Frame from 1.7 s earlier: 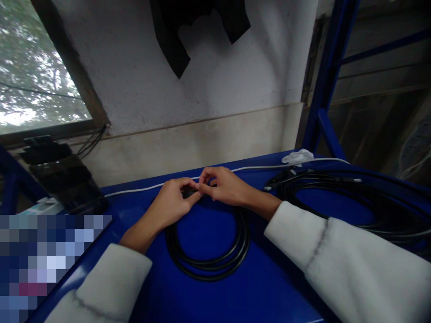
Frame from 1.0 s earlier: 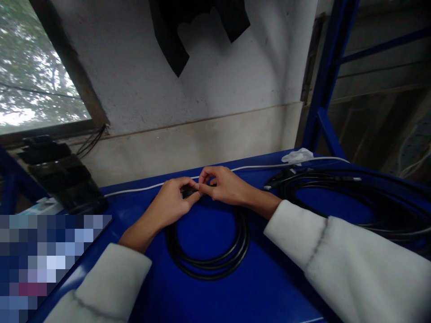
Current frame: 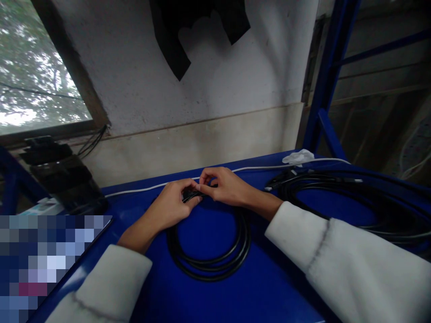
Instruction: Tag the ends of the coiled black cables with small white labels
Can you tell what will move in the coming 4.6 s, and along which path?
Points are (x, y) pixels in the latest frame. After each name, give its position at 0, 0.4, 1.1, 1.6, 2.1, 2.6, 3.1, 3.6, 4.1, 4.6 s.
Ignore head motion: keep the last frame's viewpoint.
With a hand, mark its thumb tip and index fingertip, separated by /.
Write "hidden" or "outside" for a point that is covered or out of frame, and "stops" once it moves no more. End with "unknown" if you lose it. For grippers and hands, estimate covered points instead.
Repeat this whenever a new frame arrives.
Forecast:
small coiled black cable: (209, 236) (208, 235) (208, 235) (208, 233) (207, 232) (206, 231) (208, 233) (213, 229) (213, 231) (216, 227)
left hand: (200, 198)/(204, 195) (200, 197)/(205, 194) (201, 197)/(205, 195) (201, 195)/(204, 192) (200, 194)/(203, 192) (200, 192)/(202, 190) (202, 192)/(202, 192) (202, 191)/(205, 192) (201, 192)/(204, 191) (195, 180)/(197, 187)

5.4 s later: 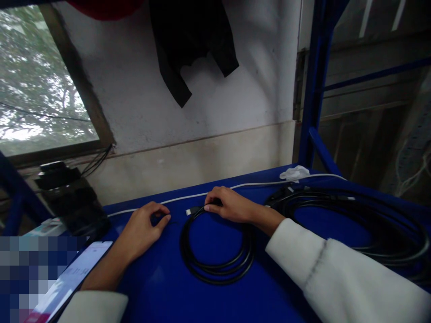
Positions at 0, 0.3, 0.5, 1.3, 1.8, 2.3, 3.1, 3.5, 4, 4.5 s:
black twist tie: hidden hidden hidden (163, 208) (165, 204) (172, 202) (194, 204) stops
left hand: (171, 214)/(171, 214) (169, 215)/(168, 217) (169, 214)/(169, 218) (165, 205)/(165, 209) (166, 202)/(166, 205) (173, 201)/(171, 203) (193, 207)/(194, 206) (193, 205)/(197, 204) (189, 204)/(192, 202) (189, 204)/(195, 205)
right hand: (206, 208)/(205, 208) (205, 208)/(204, 208) (206, 208)/(204, 208) (209, 208)/(208, 208) (209, 205)/(209, 207) (204, 210)/(206, 208) (191, 202)/(193, 209) (191, 203)/(195, 207) (192, 205)/(196, 208) (193, 214)/(197, 209)

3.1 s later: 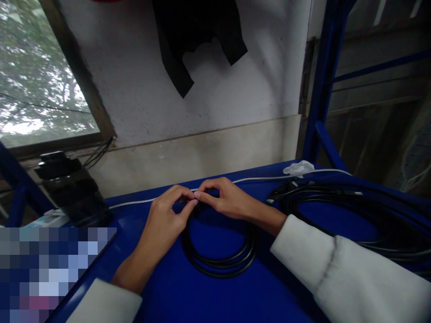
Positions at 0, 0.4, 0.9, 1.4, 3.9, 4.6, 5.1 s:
small coiled black cable: (219, 238) (219, 238) (219, 238) (219, 238) hidden (226, 233) (226, 235)
black twist tie: (196, 197) (197, 197) (194, 197) (195, 199) hidden (245, 251) (246, 256)
right hand: (194, 195)/(196, 202) (194, 196)/(197, 200) (194, 197)/(198, 201) (195, 206)/(199, 202) unknown

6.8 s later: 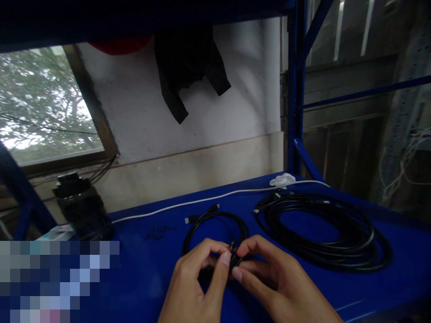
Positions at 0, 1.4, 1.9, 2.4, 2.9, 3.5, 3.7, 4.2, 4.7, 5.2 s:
black twist tie: (232, 249) (232, 257) (225, 261) (229, 269) (227, 267) (229, 269) (230, 268) (231, 267) (232, 272) (234, 269)
left hand: (232, 256)/(236, 258) (232, 253)/(244, 264) (230, 261)/(236, 274) (229, 266)/(237, 271) (228, 265)/(230, 265) (228, 268)/(232, 270) (228, 271)/(232, 271) (233, 272)/(235, 263) (234, 272)/(237, 267) (235, 273)/(238, 268)
right hand: (230, 265)/(236, 256) (233, 268)/(233, 260) (229, 272)/(227, 270) (229, 269)/(228, 265) (229, 268)/(230, 269) (231, 264)/(224, 267) (231, 263)/(222, 267) (233, 264)/(229, 266) (231, 264)/(225, 273) (235, 265)/(232, 270)

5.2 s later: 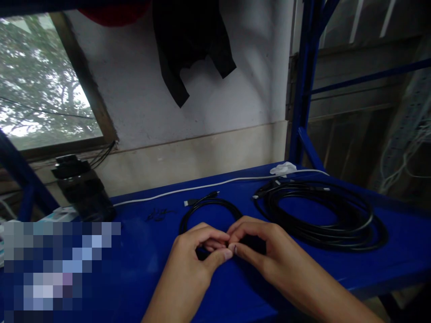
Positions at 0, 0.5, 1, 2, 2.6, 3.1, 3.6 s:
left hand: (233, 251)/(237, 247) (227, 249)/(232, 252) (229, 248)/(232, 251) (230, 249)/(233, 250) (230, 245)/(231, 248) (231, 246)/(232, 245) (229, 245)/(229, 253)

